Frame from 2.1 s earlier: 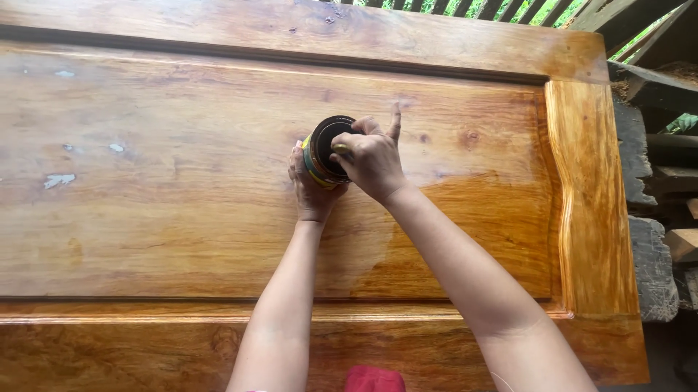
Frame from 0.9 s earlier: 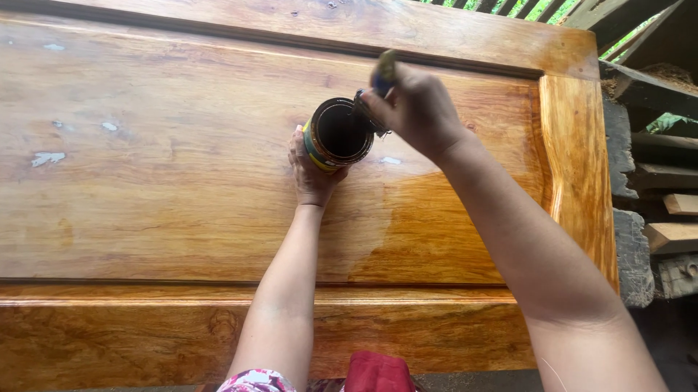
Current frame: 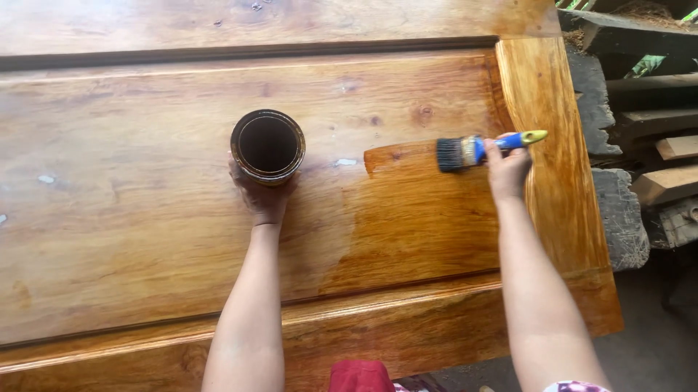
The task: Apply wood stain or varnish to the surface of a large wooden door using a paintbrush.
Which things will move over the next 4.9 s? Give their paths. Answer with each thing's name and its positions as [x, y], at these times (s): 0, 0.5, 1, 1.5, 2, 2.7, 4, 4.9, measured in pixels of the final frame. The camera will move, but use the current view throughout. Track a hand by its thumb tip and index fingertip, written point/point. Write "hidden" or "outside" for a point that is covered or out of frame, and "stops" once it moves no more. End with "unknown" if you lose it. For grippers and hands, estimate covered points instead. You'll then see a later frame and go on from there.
paintbrush with blue and yellow handle: [485, 149] [383, 155] [502, 149] [513, 147] [412, 161] [532, 107] [363, 85] [243, 140]
left hand: [300, 173]/[233, 155] [302, 171]/[234, 154] [301, 171]/[233, 153] [304, 170]/[236, 153] [303, 168]/[233, 151] [298, 167]/[231, 149] [286, 160]/[224, 144] [281, 168]/[213, 144]
right hand: [492, 139]/[500, 140] [381, 152]/[386, 155] [503, 142]/[510, 144] [510, 143]/[515, 144] [405, 163]/[411, 160] [517, 105]/[522, 105] [359, 78]/[363, 79] [238, 145]/[247, 135]

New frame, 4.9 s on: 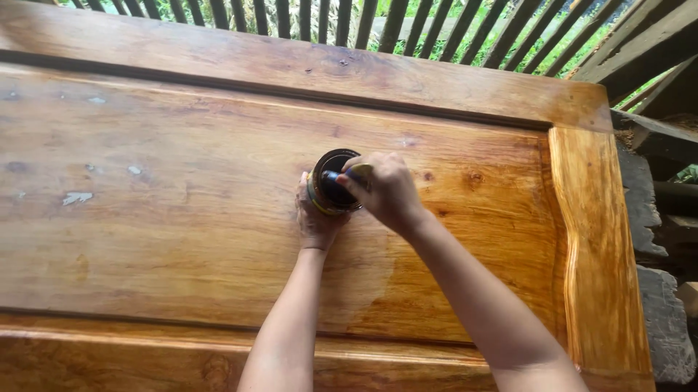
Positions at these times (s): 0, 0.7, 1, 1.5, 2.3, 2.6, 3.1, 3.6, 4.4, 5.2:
paintbrush with blue and yellow handle: [342, 179] [322, 183] [346, 179] [506, 165] [551, 161] [500, 144] [496, 128] [500, 116] [539, 112] [564, 109]
right hand: [337, 182]/[346, 175] [338, 182]/[339, 174] [349, 182]/[358, 172] [528, 153]/[525, 158] [554, 152]/[562, 152] [493, 137]/[493, 139] [502, 120]/[504, 121] [491, 114]/[497, 113] [527, 111]/[534, 110] [556, 102]/[561, 104]

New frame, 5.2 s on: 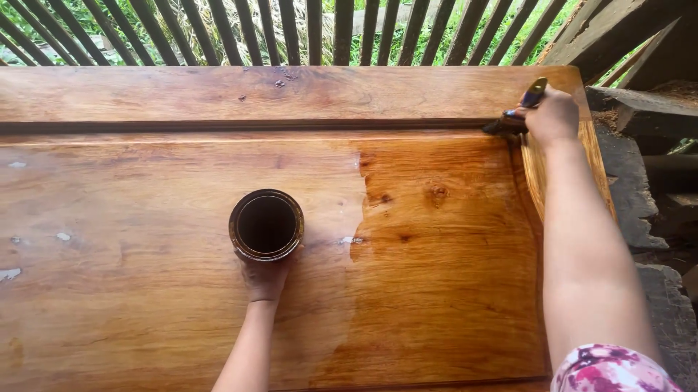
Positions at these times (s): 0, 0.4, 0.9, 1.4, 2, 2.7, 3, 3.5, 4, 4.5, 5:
paintbrush with blue and yellow handle: [518, 111] [343, 111] [499, 130] [370, 154] [554, 130] [406, 141] [432, 171] [511, 166] [403, 196] [522, 202] [436, 223]
right hand: [508, 104]/[514, 105] [342, 109]/[340, 106] [492, 125]/[500, 124] [372, 149]/[379, 146] [549, 124]/[558, 124] [399, 144]/[404, 144] [437, 161]/[443, 163] [500, 163]/[501, 165] [411, 188]/[414, 189] [511, 199]/[515, 198] [439, 219]/[443, 220]

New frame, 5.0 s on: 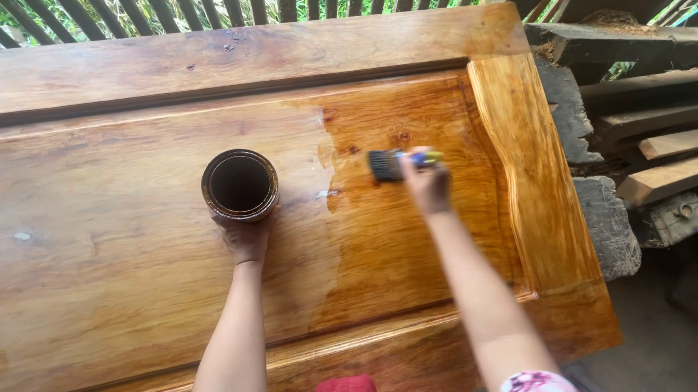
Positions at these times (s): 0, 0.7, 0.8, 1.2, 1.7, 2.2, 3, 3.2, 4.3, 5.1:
green and yellow varnish can: [240, 186] [242, 184] [242, 183] [243, 181] [239, 177] [160, 308] outside outside [38, 391] outside
paintbrush with blue and yellow handle: [402, 162] [360, 191] [362, 195] [518, 182] [389, 224] [515, 215] [534, 258] [471, 273] outside outside
left hand: [280, 209]/[212, 199] [279, 209]/[209, 195] [278, 208]/[209, 193] [278, 205]/[210, 187] [274, 204]/[208, 187] [222, 311]/[152, 300] outside outside outside outside
right hand: [404, 158]/[408, 159] [362, 187]/[367, 185] [363, 188]/[366, 188] [514, 176]/[522, 176] [391, 221]/[393, 220] [504, 210]/[506, 211] [523, 254]/[530, 253] [473, 267]/[477, 267] outside outside

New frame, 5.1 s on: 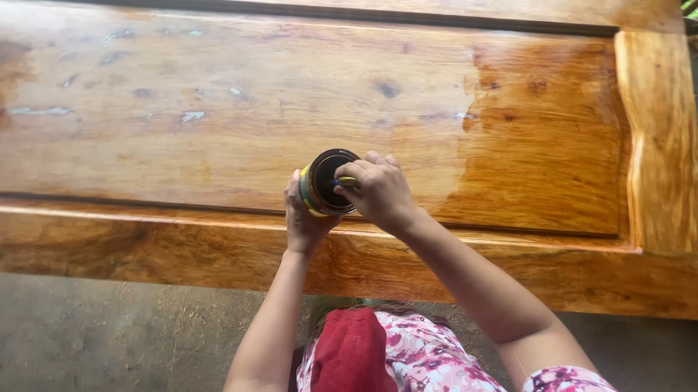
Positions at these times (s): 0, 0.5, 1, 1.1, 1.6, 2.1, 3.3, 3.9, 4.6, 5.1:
green and yellow varnish can: [330, 183] [325, 146] [325, 103] [326, 105] [324, 102] [293, 89] [284, 92] [281, 90] [281, 96] [274, 93]
paintbrush with blue and yellow handle: [340, 182] [339, 136] [325, 79] [320, 85] [323, 84] [428, 83] [458, 18] [507, 30] [291, 5] [358, 12]
left hand: [345, 206]/[297, 175] [338, 173]/[293, 136] [328, 131]/[293, 87] [328, 130]/[295, 86] [327, 131]/[293, 86] [309, 117]/[266, 83] [311, 117]/[284, 94] [307, 116]/[283, 96] [306, 117]/[263, 85] [254, 100]/[272, 91]
right hand: [338, 192]/[340, 179] [338, 140]/[344, 134] [324, 84]/[333, 75] [320, 89]/[327, 78] [323, 86]/[331, 83] [451, 78]/[440, 83] [459, 20]/[464, 15] [505, 28]/[510, 27] [293, 12]/[292, 5] [362, 21]/[360, 14]

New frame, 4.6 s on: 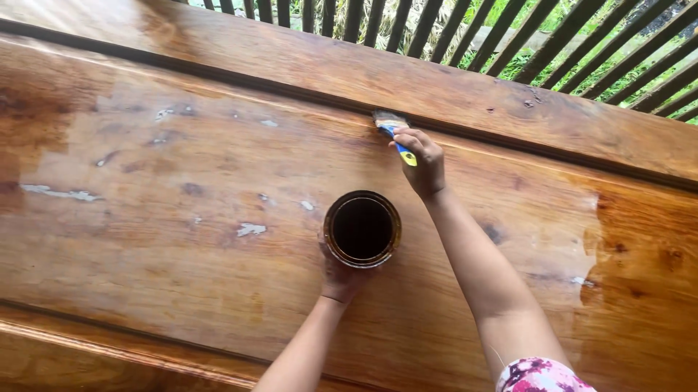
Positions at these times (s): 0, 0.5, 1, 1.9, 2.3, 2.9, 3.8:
green and yellow varnish can: [361, 230] [348, 220] [346, 212] [374, 220] [365, 213] [346, 232] [299, 271]
paintbrush with blue and yellow handle: [395, 135] [475, 150] [674, 184] outside [675, 174] [413, 142] [507, 155]
left hand: [387, 256]/[342, 218] [326, 231]/[343, 214] [380, 244]/[344, 207] [405, 248]/[370, 210] [398, 245]/[364, 210] [305, 246]/[334, 223] [317, 297]/[286, 262]
right hand: [394, 142]/[398, 138] [477, 158]/[480, 155] [674, 188]/[682, 188] outside [667, 177]/[676, 176] [410, 146]/[414, 142] [512, 146]/[530, 146]

